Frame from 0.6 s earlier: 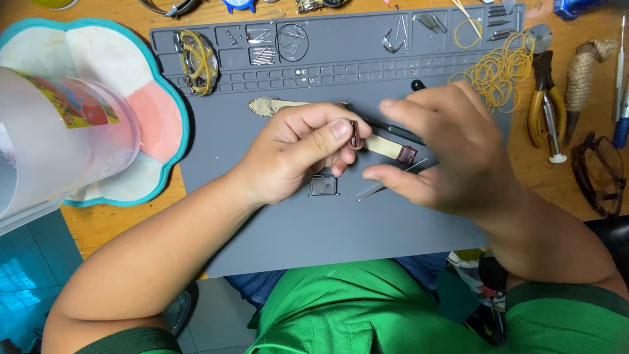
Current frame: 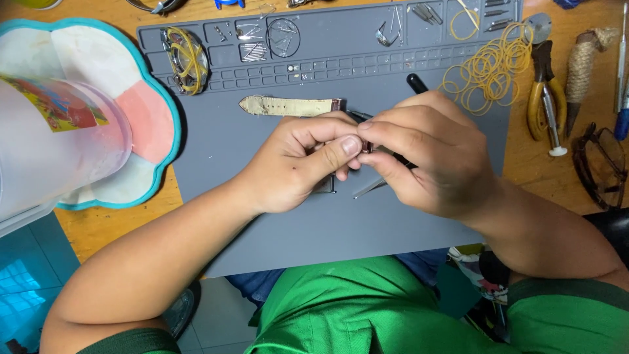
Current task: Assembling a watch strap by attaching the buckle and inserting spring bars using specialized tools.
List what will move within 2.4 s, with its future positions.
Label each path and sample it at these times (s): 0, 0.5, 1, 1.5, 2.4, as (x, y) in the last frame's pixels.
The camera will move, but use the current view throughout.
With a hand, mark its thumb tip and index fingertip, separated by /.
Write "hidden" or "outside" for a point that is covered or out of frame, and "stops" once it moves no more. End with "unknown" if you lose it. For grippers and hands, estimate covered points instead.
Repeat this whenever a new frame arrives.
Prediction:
left hand: (354, 146)/(370, 152) (355, 150)/(379, 137) (365, 159)/(365, 132) (369, 155)/(367, 134) (358, 148)/(366, 137)
right hand: (358, 150)/(364, 130) (367, 139)/(365, 130) (376, 134)/(377, 130) (382, 136)/(376, 131) (367, 156)/(379, 142)

